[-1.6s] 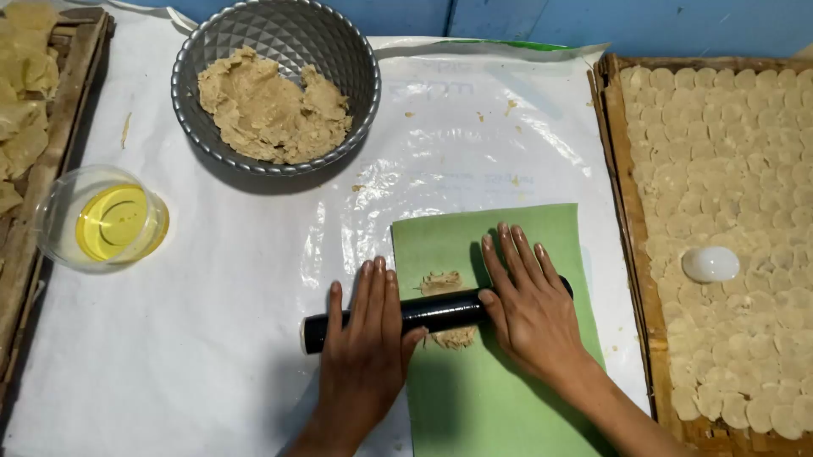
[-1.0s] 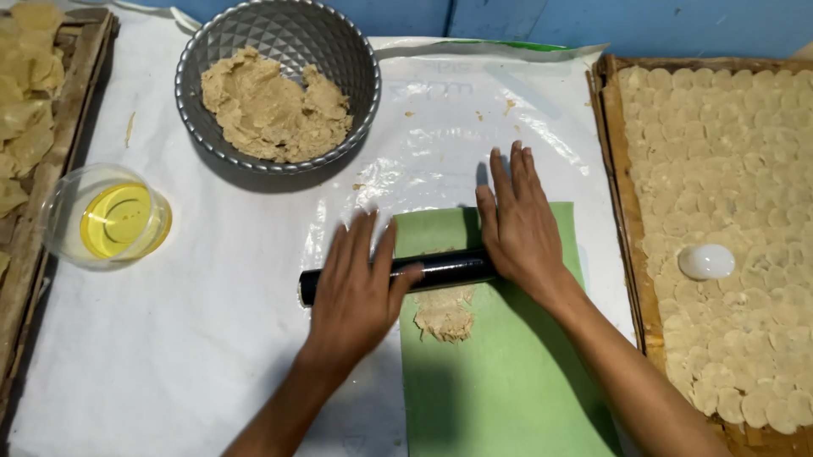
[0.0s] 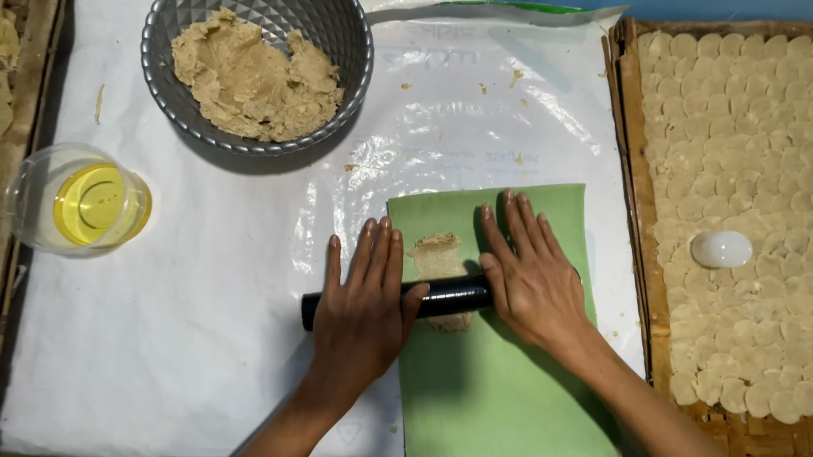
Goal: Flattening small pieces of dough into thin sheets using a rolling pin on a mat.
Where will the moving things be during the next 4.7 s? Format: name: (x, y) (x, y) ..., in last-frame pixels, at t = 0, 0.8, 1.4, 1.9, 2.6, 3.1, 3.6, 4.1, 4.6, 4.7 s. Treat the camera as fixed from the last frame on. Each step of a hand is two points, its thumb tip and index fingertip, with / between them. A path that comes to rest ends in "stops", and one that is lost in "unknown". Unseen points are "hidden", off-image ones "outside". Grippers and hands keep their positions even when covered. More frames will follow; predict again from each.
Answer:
black rolling pin: (440, 297) (444, 302) (440, 282) (443, 268) (450, 319) (456, 331) (459, 374) (470, 407) (467, 397) (466, 396)
left hand: (427, 287)/(393, 235) (428, 296)/(390, 239) (430, 256)/(388, 200) (433, 240)/(390, 186) (407, 322)/(396, 282) (436, 310)/(388, 252) (437, 438)/(400, 369) (417, 393)/(419, 386) (438, 362)/(443, 342) (437, 354)/(440, 339)
right hand: (482, 257)/(490, 203) (484, 265)/(498, 211) (482, 232)/(493, 185) (474, 221)/(504, 170) (496, 311)/(507, 265) (501, 303)/(524, 250) (507, 418)/(525, 363) (492, 427)/(514, 383) (489, 422)/(510, 377) (489, 422)/(510, 378)

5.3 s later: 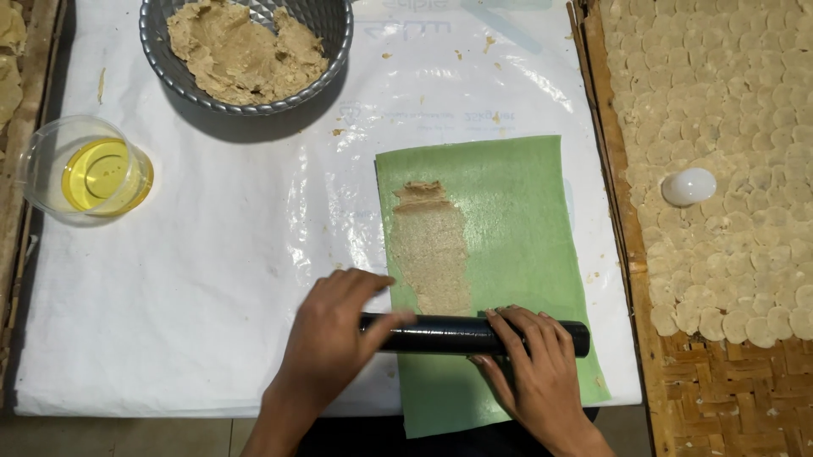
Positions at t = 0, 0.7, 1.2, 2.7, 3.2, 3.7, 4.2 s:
black rolling pin: (452, 334) (445, 258) (460, 319) (439, 243) (430, 209) (436, 239) (433, 194)
left hand: (400, 307)/(388, 285) (412, 230)/(378, 176) (419, 365)/(407, 315) (399, 268)/(386, 224) (405, 216)/(365, 164) (408, 287)/(384, 233) (406, 163)/(366, 122)
right hand: (472, 357)/(492, 310) (469, 223)/(478, 177) (498, 362)/(506, 307) (459, 229)/(463, 209) (445, 183)/(453, 132) (455, 264)/(465, 209) (444, 145)/(449, 131)

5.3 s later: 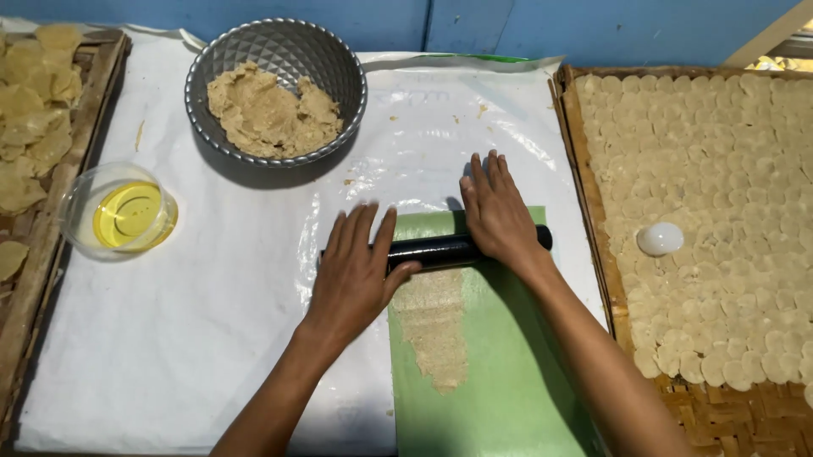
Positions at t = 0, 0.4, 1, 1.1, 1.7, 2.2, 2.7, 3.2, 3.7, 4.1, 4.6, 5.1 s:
black rolling pin: (436, 251) (446, 208) (439, 279) (439, 257) (435, 247) (436, 265) (428, 223) (426, 199) (428, 177) (430, 254) (423, 226) (415, 208)
left hand: (419, 266)/(392, 209) (399, 244)/(385, 205) (420, 300)/(384, 251) (416, 256)/(376, 214) (410, 227)/(374, 189) (421, 311)/(406, 267) (423, 213)/(389, 176) (398, 219)/(388, 180) (386, 224)/(372, 185) (369, 294)/(384, 244) (407, 237)/(373, 194) (395, 182)/(362, 154)
right hand: (463, 182)/(474, 158) (511, 158)/(485, 146) (454, 253)/(455, 212) (444, 217)/(446, 179) (444, 190)/(443, 158) (462, 282)/(456, 237) (441, 191)/(440, 160) (457, 116)/(472, 94) (479, 164)/(471, 145) (447, 249)/(448, 211) (428, 214)/(431, 172) (418, 157)/(429, 129)

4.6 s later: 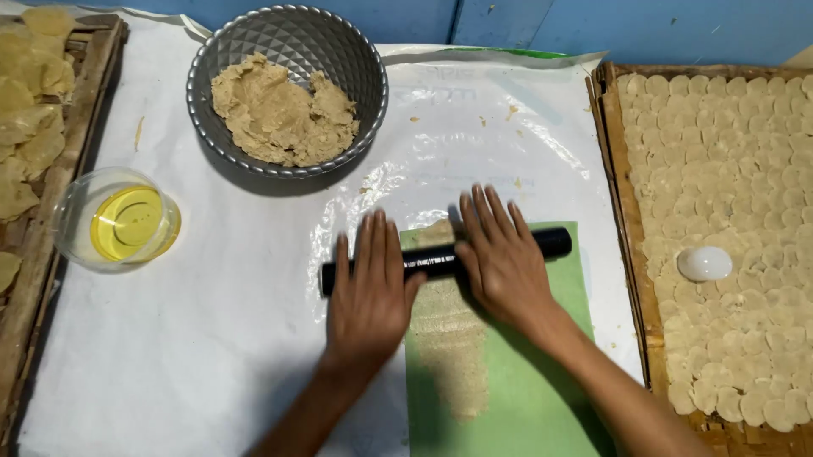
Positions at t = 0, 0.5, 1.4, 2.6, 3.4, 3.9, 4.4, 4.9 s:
black rolling pin: (447, 260) (438, 236) (431, 174) (424, 165) (437, 177) (466, 204) (442, 183) (453, 193)
left hand: (430, 275)/(395, 223) (418, 209)/(383, 173) (396, 225)/(366, 195) (392, 219)/(360, 193) (395, 233)/(368, 202) (416, 244)/(395, 213) (402, 232)/(372, 203) (405, 240)/(379, 207)
right hand: (453, 246)/(458, 199) (445, 182)/(456, 148) (448, 226)/(451, 223) (457, 216)/(454, 207) (423, 299)/(406, 270) (432, 235)/(423, 224) (418, 266)/(422, 265) (425, 288)/(414, 270)

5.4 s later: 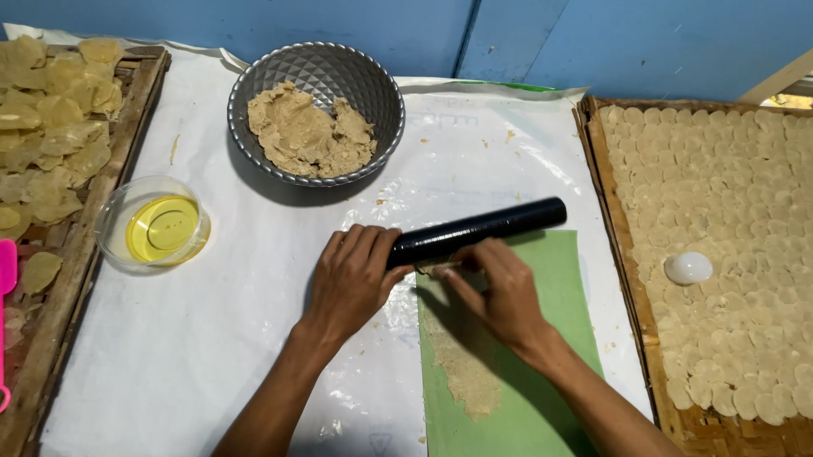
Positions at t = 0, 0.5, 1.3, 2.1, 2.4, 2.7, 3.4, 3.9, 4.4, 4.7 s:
black rolling pin: (452, 236) (449, 261) (448, 248) (444, 236) (442, 223) (450, 239) (458, 302) (454, 287) (451, 223) (437, 211)
left hand: (404, 265)/(395, 232) (411, 281)/(411, 239) (424, 244)/(390, 204) (417, 219)/(385, 188) (394, 244)/(386, 209) (397, 265)/(389, 228) (430, 384)/(399, 323) (425, 319)/(410, 274) (427, 219)/(395, 186) (402, 236)/(385, 206)
right hand: (440, 272)/(451, 264) (460, 236)/(467, 198) (457, 207)/(457, 177) (455, 176)/(465, 154) (485, 135)/(491, 123) (478, 179)/(481, 159) (489, 353)/(495, 296) (476, 301)/(489, 249) (474, 164)/(482, 145) (501, 187)/(493, 191)

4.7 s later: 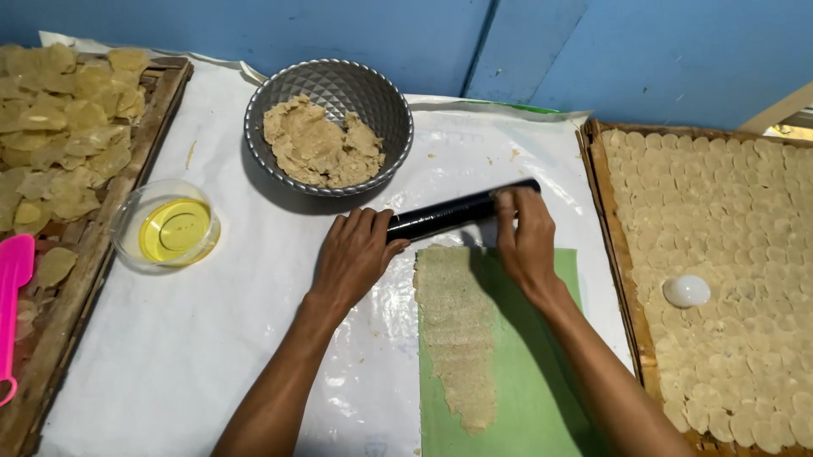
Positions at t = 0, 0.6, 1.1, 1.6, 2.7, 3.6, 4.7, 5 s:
black rolling pin: (440, 218) (428, 203) (428, 205) (427, 202) (438, 214) (447, 234) (428, 209) (427, 207)
left hand: (404, 242)/(388, 212) (402, 230)/(378, 211) (401, 232)/(379, 213) (399, 230)/(376, 212) (394, 250)/(383, 217) (421, 235)/(380, 195) (391, 230)/(374, 198) (391, 230)/(374, 199)
right hand: (503, 196)/(495, 200) (468, 239)/(467, 237) (433, 246)/(429, 245) (427, 261)/(427, 256) (455, 246)/(448, 236) (444, 212)/(450, 180) (388, 312)/(395, 281) (399, 288)/(406, 255)

